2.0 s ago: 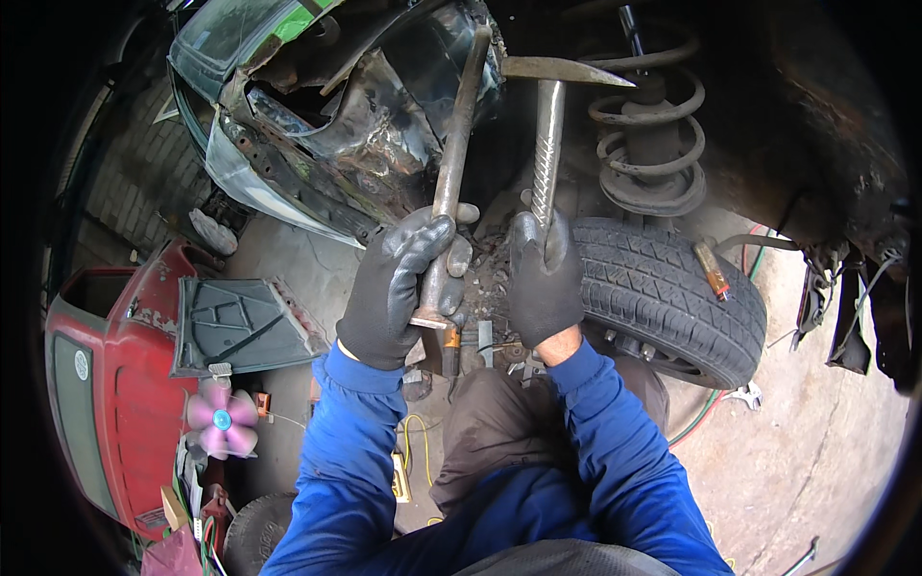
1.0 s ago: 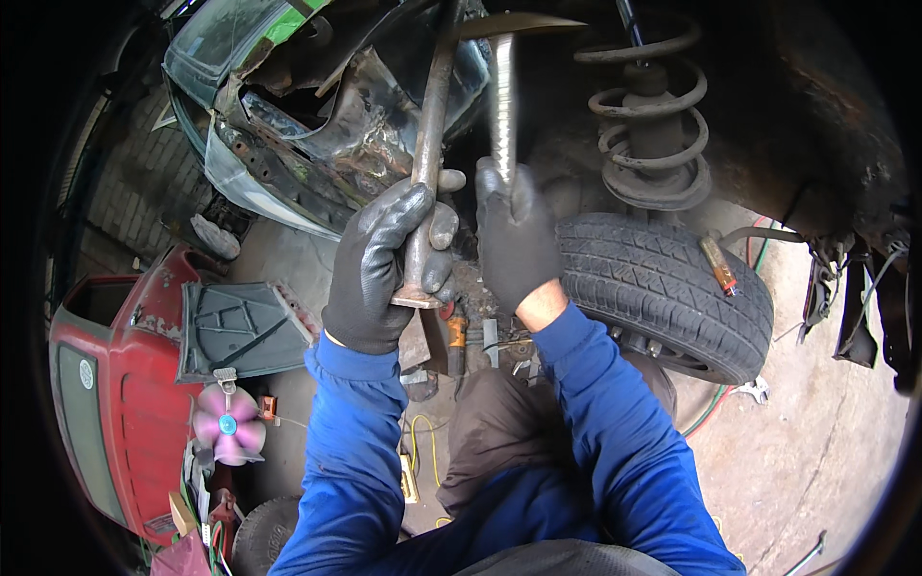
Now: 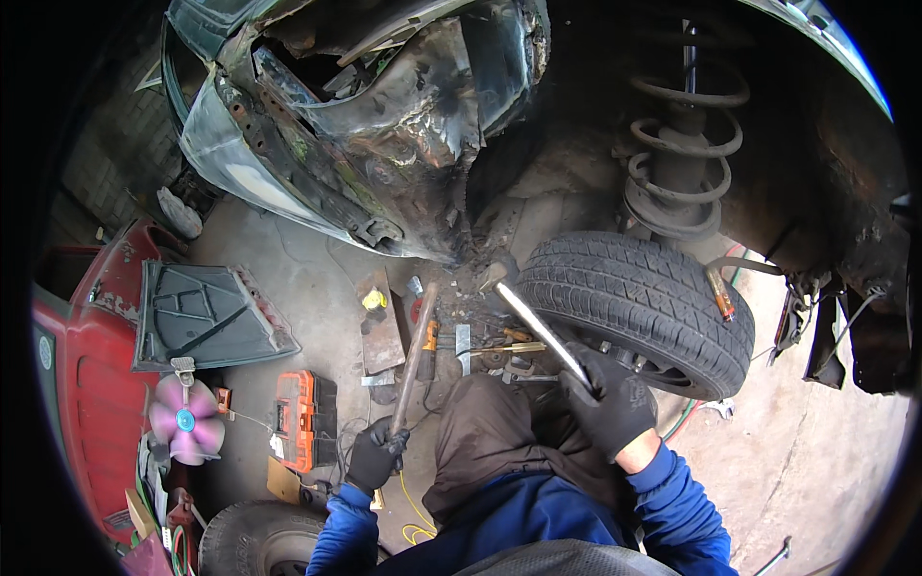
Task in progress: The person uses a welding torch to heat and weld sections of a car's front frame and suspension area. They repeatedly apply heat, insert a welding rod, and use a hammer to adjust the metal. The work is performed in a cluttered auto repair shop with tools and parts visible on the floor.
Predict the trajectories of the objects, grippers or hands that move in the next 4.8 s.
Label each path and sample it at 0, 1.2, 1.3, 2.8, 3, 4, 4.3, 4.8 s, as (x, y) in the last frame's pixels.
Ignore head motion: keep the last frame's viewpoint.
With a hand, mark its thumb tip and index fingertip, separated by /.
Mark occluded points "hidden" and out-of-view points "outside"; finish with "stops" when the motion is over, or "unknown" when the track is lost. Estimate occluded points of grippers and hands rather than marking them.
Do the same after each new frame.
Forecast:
long steel chisel: (413, 359) (456, 472) (455, 471) hidden hidden (409, 432) stops
pick hammer with metal handle: (539, 327) hidden hidden (528, 399) stops
brass welding torch with hoses: (521, 347) (521, 347) (521, 347) (521, 347) (521, 347) (469, 366) (565, 311) (670, 266)
left hand: (406, 434)/(405, 434) (457, 508)/(455, 510) (454, 508)/(454, 510) (492, 360)/(490, 348) (495, 359)/(494, 354) (387, 368)/(391, 343) unknown
right hand: (567, 378)/(573, 352) (582, 306)/(575, 265) (587, 302)/(581, 262) (597, 461)/(606, 449) (595, 462)/(606, 449) (531, 388)/(527, 333) (603, 406)/(609, 380) (710, 414)/(720, 378)

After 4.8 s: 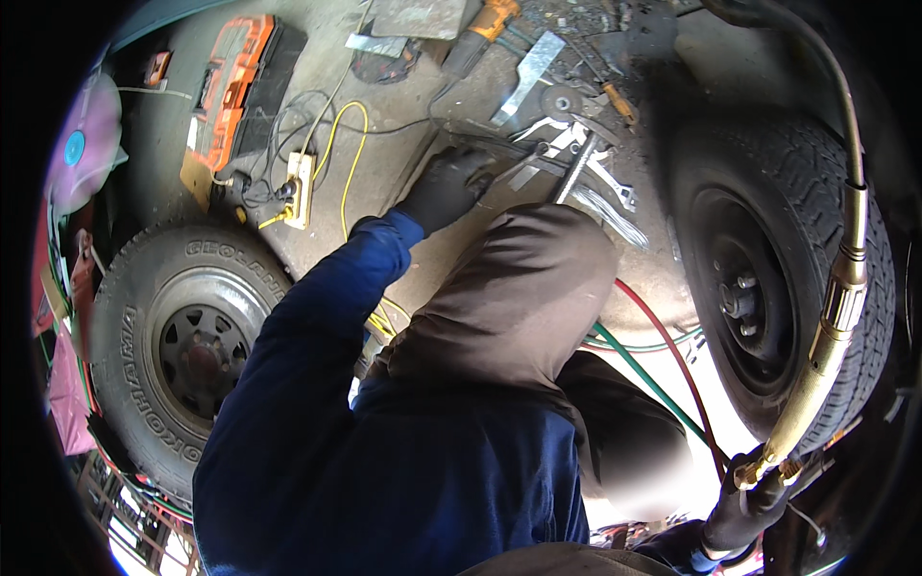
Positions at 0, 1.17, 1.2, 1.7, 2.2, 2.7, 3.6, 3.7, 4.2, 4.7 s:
brass welding torch with hoses: (841, 310) (726, 364) (732, 360) (719, 379) (716, 309) (765, 258) (821, 299) (821, 313) (832, 395) (817, 407)
orange lighter: hidden hidden hidden hidden (832, 470) hidden (794, 330) (795, 343) (864, 178) (891, 245)
left hand: (486, 178)/(490, 157) (820, 433)/(827, 440) (820, 425)/(827, 430) (825, 396)/(835, 387) (829, 485)/(843, 466) unknown
right hand: (742, 465)/(772, 449) (729, 421)/(763, 389) (731, 421)/(764, 391) (727, 426)/(754, 402) (738, 424)/(765, 400) (744, 417)/(779, 383) (712, 479)/(769, 443) (714, 480)/(753, 452) (720, 502)/(751, 477) (711, 506)/(738, 482)

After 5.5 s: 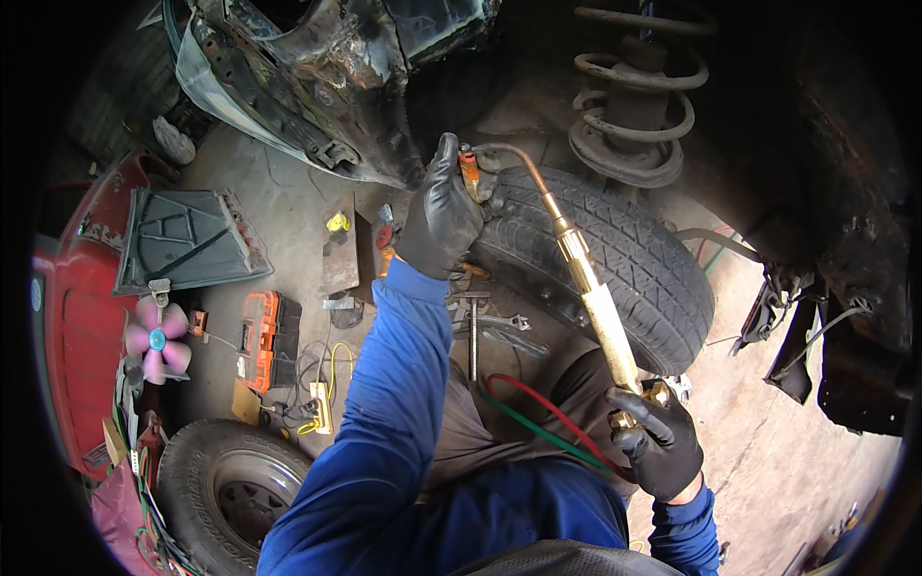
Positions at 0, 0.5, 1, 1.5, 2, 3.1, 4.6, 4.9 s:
brass welding torch with hoses: (595, 297) (607, 289) (622, 270) (619, 267) (618, 267) (649, 262) stops
orange lighter: (470, 173) (478, 185) (607, 295) (605, 291) (605, 290) (609, 402) stops
left hand: (439, 140)/(484, 157) (472, 164)/(494, 183) (642, 321)/(631, 307) (640, 325)/(632, 312) (637, 321)/(625, 308) (608, 425)/(664, 390) (603, 425)/(655, 396) (607, 427)/(658, 395)
right hand: (609, 442)/(611, 397) (610, 433)/(615, 385) (610, 414)/(626, 372) (613, 418)/(628, 367) (641, 409)/(650, 373) (666, 410)/(676, 376) stops

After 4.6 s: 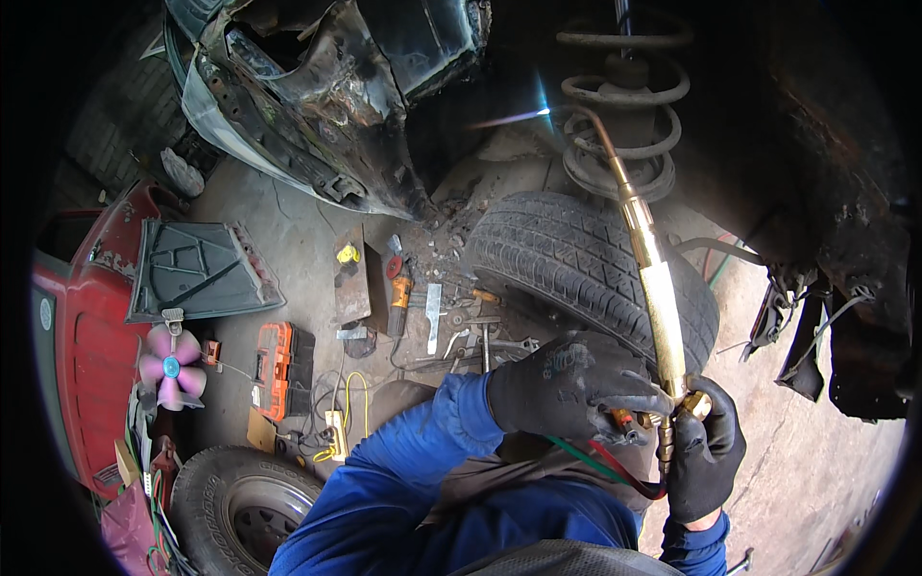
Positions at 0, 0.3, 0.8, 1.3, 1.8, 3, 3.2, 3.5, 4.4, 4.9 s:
brass welding torch with hoses: (654, 274) (652, 273) (599, 299) (562, 299) (604, 284) (613, 304) (621, 323) (628, 328) (619, 285) (625, 251)
orange lighter: (622, 419) (622, 417) (397, 313) hidden hidden hidden hidden hidden hidden hidden
coil of silver welding wire: hidden hidden (528, 363) (528, 363) (528, 363) (528, 363) (544, 371) (536, 387) (384, 364) (399, 457)
left hand: (612, 438)/(661, 406) (615, 440)/(664, 404) (420, 325)/(418, 315) (455, 409)/(448, 416) (452, 414)/(444, 418) (519, 365)/(516, 352) (539, 376)/(539, 363) (533, 382)/(536, 375) (391, 355)/(397, 330) (410, 428)/(450, 360)
right hand: (679, 424)/(686, 388) (678, 421)/(684, 388) (651, 419)/(653, 390) (610, 407)/(619, 376) (635, 401)/(653, 379) (645, 427)/(655, 398) (652, 435)/(667, 409) (659, 436)/(671, 414) (666, 419)/(671, 384) (679, 402)/(681, 364)

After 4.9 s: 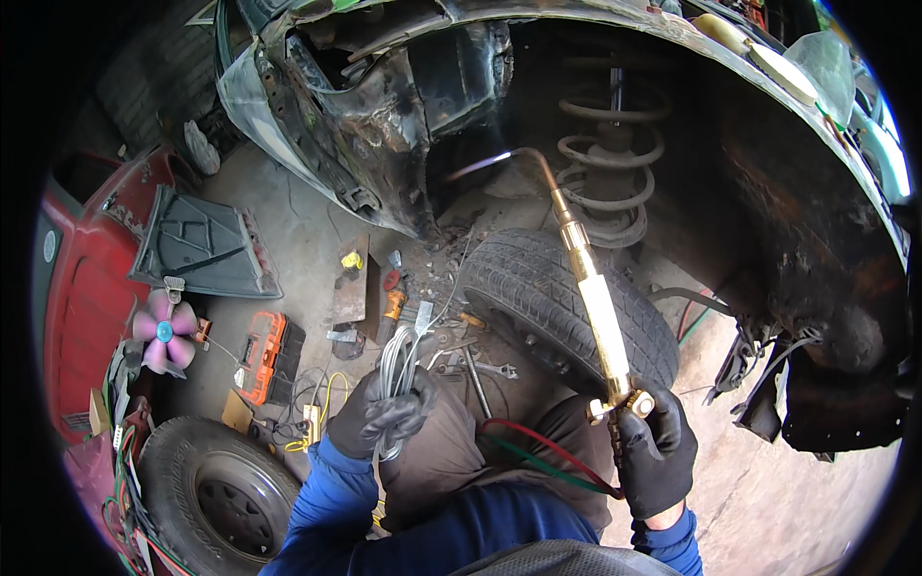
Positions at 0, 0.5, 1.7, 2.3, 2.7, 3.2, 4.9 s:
brass welding torch with hoses: (592, 285) (594, 196) (576, 124) (577, 149) (599, 266) (609, 296) (588, 129)
coil of silver welding wire: (398, 374) (415, 245) (458, 144) (457, 173) (570, 366) (578, 392) (466, 154)
left hand: (392, 407)/(433, 359) (419, 233)/(432, 201) (480, 134)/(482, 114) (483, 183)/(487, 150) (596, 428)/(603, 366) (596, 436)/(615, 416) (497, 142)/(497, 126)
right hand: (627, 418)/(632, 387) (630, 344)/(641, 306) (610, 211)/(625, 187) (631, 274)/(643, 245) (638, 383)/(645, 352) (638, 399)/(641, 380) (635, 236)/(644, 211)

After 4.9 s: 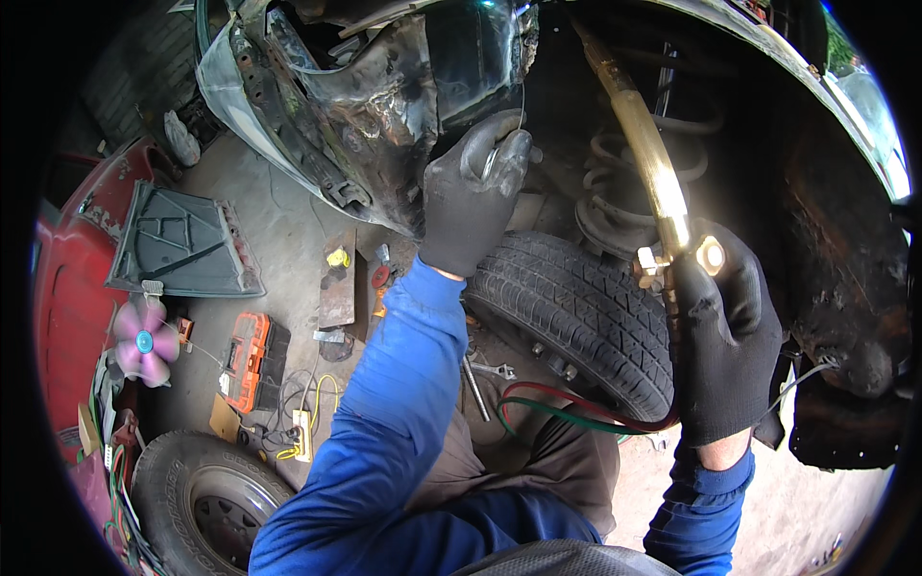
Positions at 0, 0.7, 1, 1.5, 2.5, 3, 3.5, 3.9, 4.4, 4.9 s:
brass welding torch with hoses: (641, 137) (629, 125) stops
coil of silver welding wire: (496, 156) (499, 146) (501, 141) (499, 138) (496, 136) stops
right hand: (690, 267)/(695, 237) (682, 230)/(680, 205) (684, 223)/(680, 197) stops

